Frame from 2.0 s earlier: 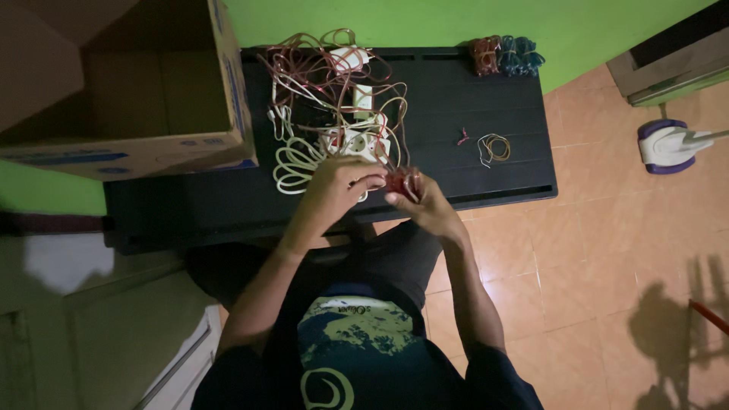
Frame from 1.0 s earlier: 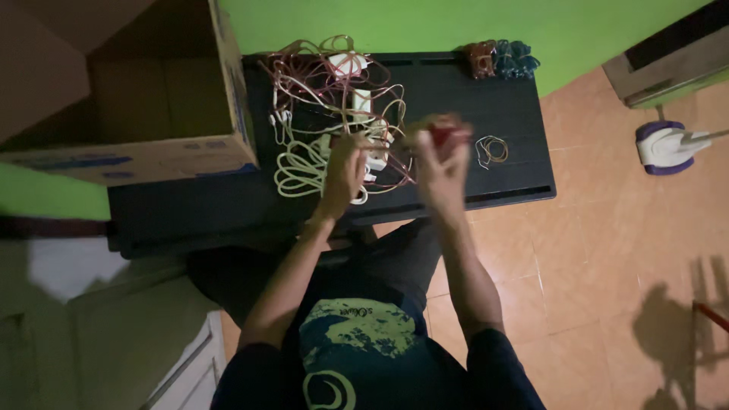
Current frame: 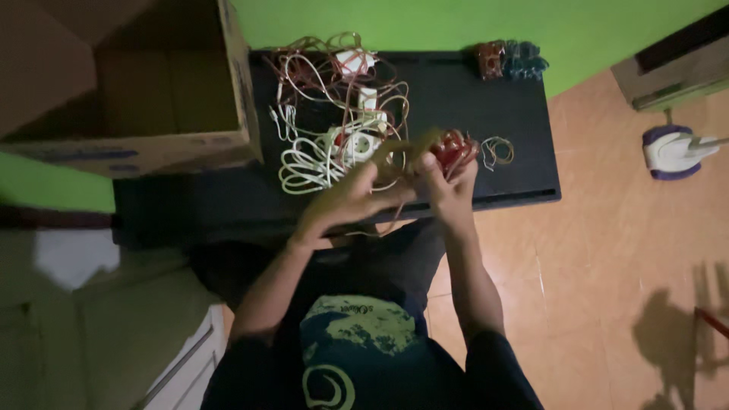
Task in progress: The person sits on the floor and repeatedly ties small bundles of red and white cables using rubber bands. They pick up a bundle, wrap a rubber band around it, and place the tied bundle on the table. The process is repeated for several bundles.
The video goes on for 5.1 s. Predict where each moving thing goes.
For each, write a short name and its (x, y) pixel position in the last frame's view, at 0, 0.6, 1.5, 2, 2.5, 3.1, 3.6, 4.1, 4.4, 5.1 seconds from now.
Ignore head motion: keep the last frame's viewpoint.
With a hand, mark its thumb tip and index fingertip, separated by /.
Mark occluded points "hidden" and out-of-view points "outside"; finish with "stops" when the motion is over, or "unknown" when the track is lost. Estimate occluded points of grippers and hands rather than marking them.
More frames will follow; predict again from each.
red cable bundle: (452, 150) (401, 173) (396, 175) (397, 183) (423, 175) (402, 177) (395, 180) (385, 180) (383, 178) (348, 169)
left hand: (406, 197)/(411, 159) (379, 180)/(383, 181) (369, 170)/(366, 166) (383, 183)/(384, 148) (383, 211)/(383, 223) (372, 176)/(376, 165) (377, 182)/(377, 177) (401, 205)/(384, 153) (399, 187)/(397, 160) (364, 171)/(361, 178)
right hand: (422, 152)/(427, 153) (385, 186)/(386, 178) (376, 185)/(381, 160) (375, 195)/(375, 183) (398, 182)/(398, 180) (383, 190)/(385, 180) (378, 194)/(381, 180) (376, 190)/(386, 149) (369, 190)/(407, 136) (463, 153)/(460, 158)

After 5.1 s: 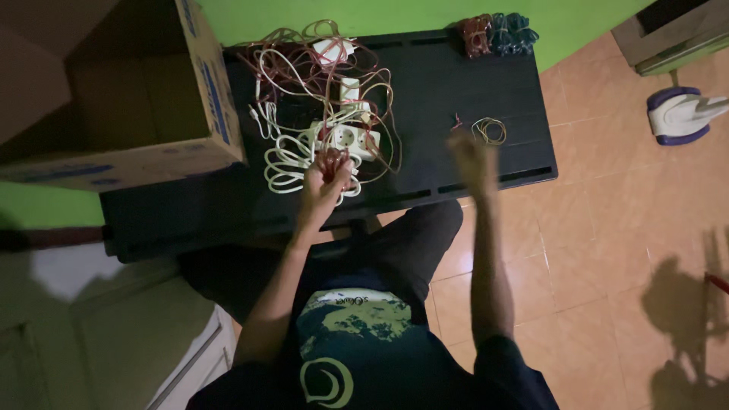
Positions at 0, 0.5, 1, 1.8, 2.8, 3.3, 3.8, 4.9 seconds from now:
red cable bundle: (331, 164) (341, 177) (345, 174) (342, 176) (356, 169) (373, 187) (386, 177) (452, 36)
rubber band: hidden (504, 136) (506, 116) (350, 171) (359, 168) hidden hidden hidden
left hand: (348, 165)/(346, 173) (362, 179)/(351, 188) (363, 176)/(360, 178) (353, 190)/(347, 183) (361, 186)/(340, 121) (377, 214)/(364, 144) (376, 187)/(381, 139) (359, 177)/(360, 149)
right hand: (453, 139)/(451, 144) (510, 127)/(514, 129) (512, 110)/(519, 99) (348, 201)/(342, 156) (376, 182)/(369, 146) (363, 206)/(365, 191) (402, 184)/(402, 172) (404, 44)/(400, 30)

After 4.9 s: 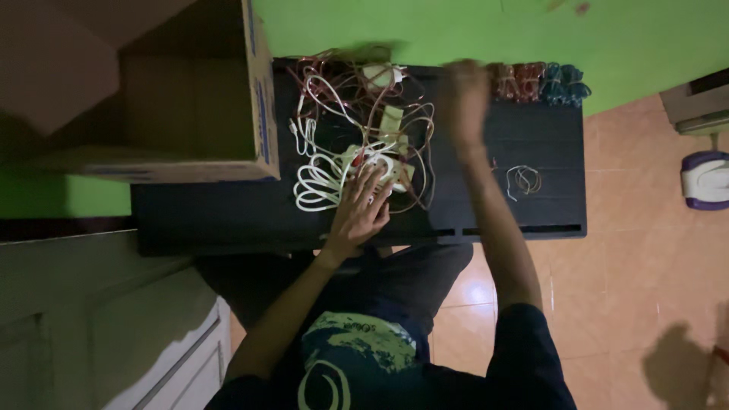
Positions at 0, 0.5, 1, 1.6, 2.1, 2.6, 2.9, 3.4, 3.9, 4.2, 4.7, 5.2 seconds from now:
red cable bundle: (333, 87) (316, 90) (416, 30) (432, 173) (419, 185) (443, 175) (515, 177) (472, 188) (464, 191) (457, 185) (457, 182) (509, 173)
left hand: (386, 206)/(392, 180) (385, 204)/(388, 178) (377, 208)/(379, 192) (418, 194)/(419, 183) (413, 196)/(423, 176) (446, 181)/(448, 171) (470, 208)/(477, 185) (464, 202)/(463, 191) (442, 195)/(446, 184) (451, 193)/(449, 184) (453, 191)/(450, 180) (443, 200)/(443, 192)
right hand: (448, 82)/(447, 68) (299, 106)/(299, 102) outside (445, 174)/(444, 168) (413, 190)/(407, 180) (441, 188)/(432, 190) (514, 179)/(500, 196) (474, 197)/(466, 185) (465, 200)/(455, 194) (444, 198)/(441, 187) (436, 193)/(437, 171) (507, 179)/(480, 193)

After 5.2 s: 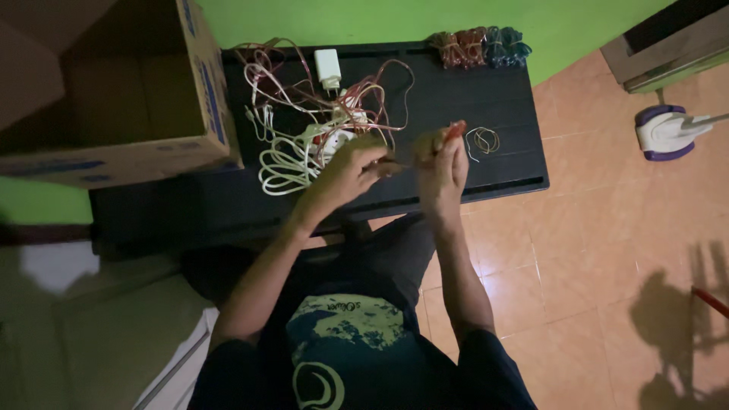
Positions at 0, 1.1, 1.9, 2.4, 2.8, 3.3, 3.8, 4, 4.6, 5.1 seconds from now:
red cable bundle: (452, 133) (407, 157) (405, 134) (481, 81) (565, 139) (460, 117) (434, 124) (400, 142) (409, 155) (373, 179)
left hand: (398, 170)/(397, 163) (375, 160)/(376, 154) (399, 148)/(386, 130) (366, 103)/(370, 101) (297, 35)/(308, 32) outside/(239, 9) (402, 161)/(403, 114) (398, 154)/(406, 125) (381, 191)/(378, 185) (374, 197)/(370, 188)
right hand: (453, 140)/(431, 158) (409, 159)/(401, 166) (394, 135)/(387, 127) (461, 88)/(443, 93) (681, 154)/(663, 156) (455, 121)/(447, 125) (432, 132)/(415, 138) (391, 159)/(381, 160) (410, 162)/(399, 163) (380, 194)/(375, 189)

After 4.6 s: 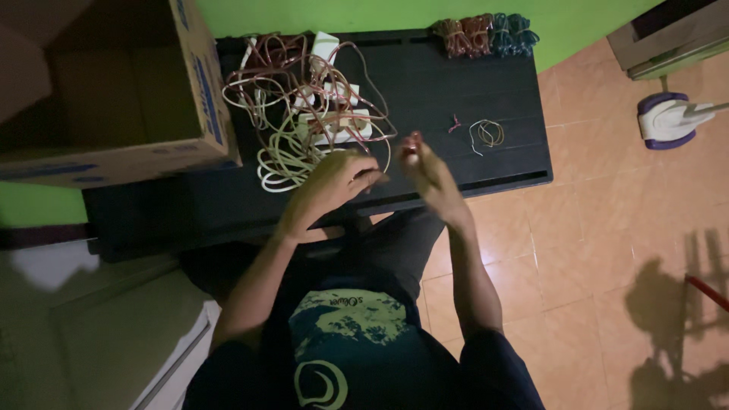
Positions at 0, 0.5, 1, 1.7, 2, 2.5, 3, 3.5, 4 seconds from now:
red cable bundle: (411, 146) (374, 171) (383, 153) (382, 152) (375, 149) (445, 135) (392, 163) (386, 152) (506, 124)
left hand: (383, 183)/(379, 176) (375, 190)/(371, 180) (368, 155)/(369, 148) (379, 155)/(376, 148) (377, 154)/(371, 146) (379, 175)/(380, 166) (380, 161)/(383, 146) (380, 158)/(386, 141) (378, 177)/(374, 178)
right hand: (412, 153)/(401, 155) (381, 186)/(376, 181) (376, 167)/(369, 155) (368, 166)/(365, 163) (356, 170)/(355, 164) (431, 139)/(417, 150) (385, 174)/(382, 168) (375, 169)/(380, 149) (494, 133)/(478, 151)

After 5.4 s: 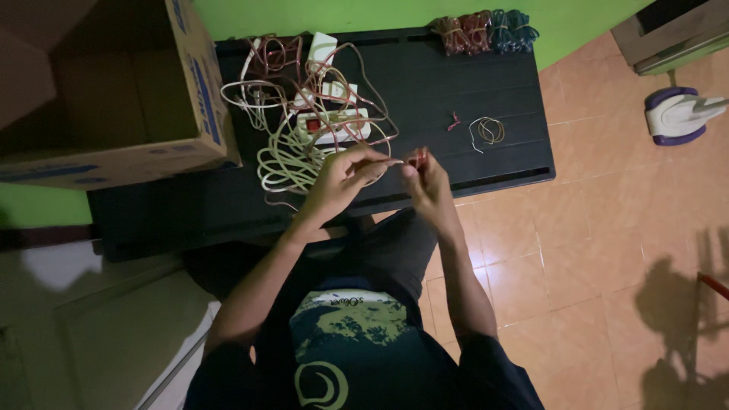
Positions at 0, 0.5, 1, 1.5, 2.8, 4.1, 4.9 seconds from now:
red cable bundle: (416, 159) (386, 166) (416, 152) (441, 127) (386, 159) (392, 165) (381, 169)
left hand: (385, 170)/(388, 168) (379, 177)/(377, 172) (316, 130)/(328, 159) (362, 163)/(370, 167) (374, 175)/(375, 166) (380, 170)/(379, 173) (371, 180)/(368, 177)
right hand: (406, 166)/(406, 169) (370, 191)/(368, 156) (395, 162)/(398, 165) (429, 139)/(418, 141) (374, 177)/(371, 166) (381, 175)/(376, 174) (372, 183)/(367, 172)

